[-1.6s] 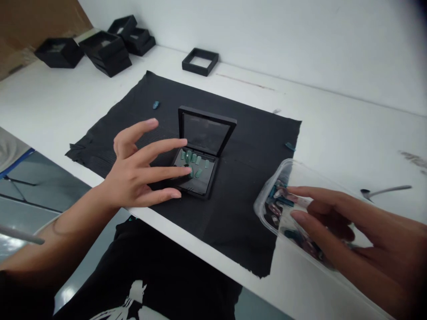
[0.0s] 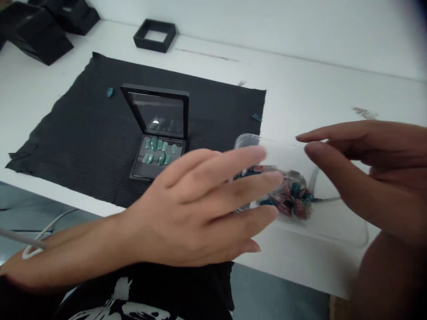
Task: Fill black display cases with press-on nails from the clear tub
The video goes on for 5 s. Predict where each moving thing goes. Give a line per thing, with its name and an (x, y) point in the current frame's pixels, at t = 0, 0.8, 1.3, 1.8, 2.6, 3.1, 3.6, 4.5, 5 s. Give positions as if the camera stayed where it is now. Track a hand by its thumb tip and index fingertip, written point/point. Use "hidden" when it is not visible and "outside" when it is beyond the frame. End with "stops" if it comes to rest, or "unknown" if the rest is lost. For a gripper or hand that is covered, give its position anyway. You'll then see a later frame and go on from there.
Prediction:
clear plastic tub of nails: (297, 191) (281, 184) (293, 187) (293, 188) (278, 183) (280, 183) (278, 183) (277, 183) (282, 189)
left hand: (243, 237)/(267, 209) (227, 202)/(224, 203) (221, 196)/(269, 171) (255, 229)/(272, 193) (251, 217)/(228, 203) (252, 215)/(241, 192) (250, 216)/(230, 204) (252, 218)/(233, 205) (258, 223)/(238, 206)
right hand: (306, 147)/(300, 140) (272, 184)/(257, 170) unknown

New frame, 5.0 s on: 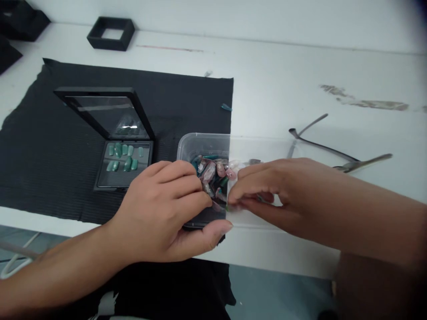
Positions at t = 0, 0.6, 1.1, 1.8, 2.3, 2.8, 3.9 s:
clear plastic tub of nails: (246, 180) (247, 180) (247, 180) (250, 181) (252, 180) (242, 182) (168, 226)
green press-on nail: hidden hidden hidden hidden (244, 158) (235, 157) (133, 271)
left hand: (226, 220)/(210, 204) (229, 223)/(211, 206) (233, 226)/(217, 208) (235, 228)/(216, 208) (234, 229)/(217, 207) (235, 235)/(226, 208) unknown
right hand: (242, 196)/(239, 208) (252, 203)/(253, 216) (236, 187)/(220, 185) (242, 188)/(241, 193) (245, 158)/(250, 144) (242, 153)/(233, 114) (165, 252)/(129, 251)

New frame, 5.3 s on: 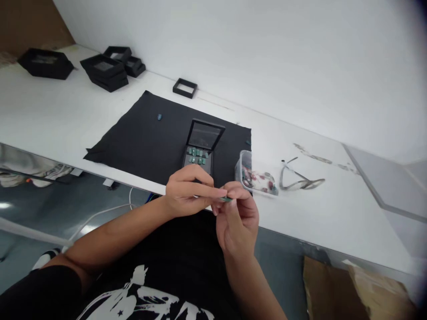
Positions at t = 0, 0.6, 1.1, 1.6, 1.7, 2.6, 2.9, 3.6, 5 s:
black display case with green nails: (201, 148) (201, 148) (201, 148) (201, 148) (201, 148) (201, 148) (200, 148) (196, 157) (193, 158)
green press-on nail: (226, 199) (221, 196) (218, 202) (216, 208) (216, 200) (204, 163) (204, 163) hidden hidden
left hand: (224, 199)/(226, 196) (217, 196)/(215, 196) (217, 196)/(216, 197) (216, 208)/(215, 205) (214, 203)/(215, 196) (192, 111)/(192, 102) (198, 128)/(192, 112) (190, 148)/(195, 147) (193, 177)/(201, 162)
right hand: (227, 196)/(225, 198) (212, 198)/(211, 190) (215, 197)/(211, 189) (212, 210)/(208, 203) (214, 202)/(209, 195) (203, 163)/(208, 160) (204, 163)/(209, 158) (211, 150)/(207, 141) (198, 168)/(201, 164)

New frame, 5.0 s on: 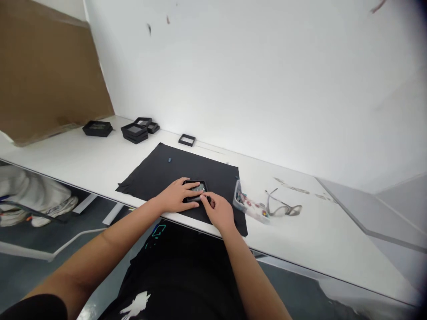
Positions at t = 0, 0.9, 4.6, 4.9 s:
black display case with green nails: (197, 189) (133, 165) (96, 122) (96, 122)
empty black display case: (134, 130) (134, 130) (179, 139) (229, 182)
left hand: (198, 205)/(203, 193) (128, 174)/(132, 170) (169, 125)/(169, 136) (225, 176)/(222, 186)
right hand: (201, 198)/(204, 195) (202, 201)/(200, 203) unknown

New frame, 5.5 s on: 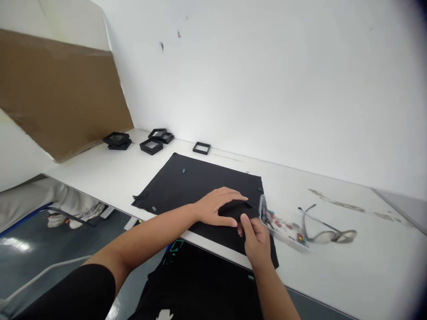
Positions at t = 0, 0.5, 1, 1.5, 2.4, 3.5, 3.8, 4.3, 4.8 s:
empty black display case: (238, 212) (237, 220) (235, 217) (232, 211) (223, 199) (222, 194) (222, 196) (220, 193) (212, 190)
left hand: (240, 231)/(248, 202) (235, 257)/(253, 207) (238, 255)/(249, 206) (236, 244)/(247, 204) (218, 185)/(229, 172) (230, 180)/(223, 170) (228, 181)/(220, 176) (223, 178)/(209, 180) (218, 171)/(208, 176)
right hand: (242, 214)/(240, 231) (237, 216)/(232, 213) (235, 212)/(230, 211) (232, 205)/(228, 201) (237, 204)/(232, 205) (233, 206)/(236, 202) (228, 213)/(232, 203) (226, 212)/(226, 212) (273, 209)/(280, 212)

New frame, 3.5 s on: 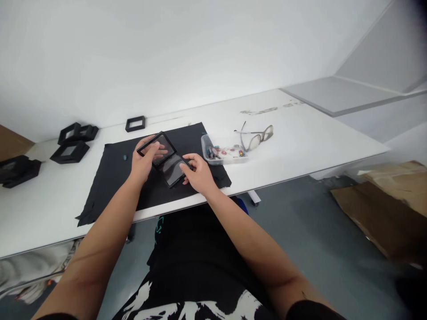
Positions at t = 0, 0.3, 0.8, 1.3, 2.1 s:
left hand: (160, 142)/(155, 137) (163, 144)/(157, 144) (158, 144)/(147, 154) (151, 141)/(146, 151) (150, 142)/(145, 144)
right hand: (179, 164)/(182, 158) (177, 172)/(178, 162) (175, 172)/(176, 173) (210, 146)/(217, 145) (218, 138)/(215, 135)

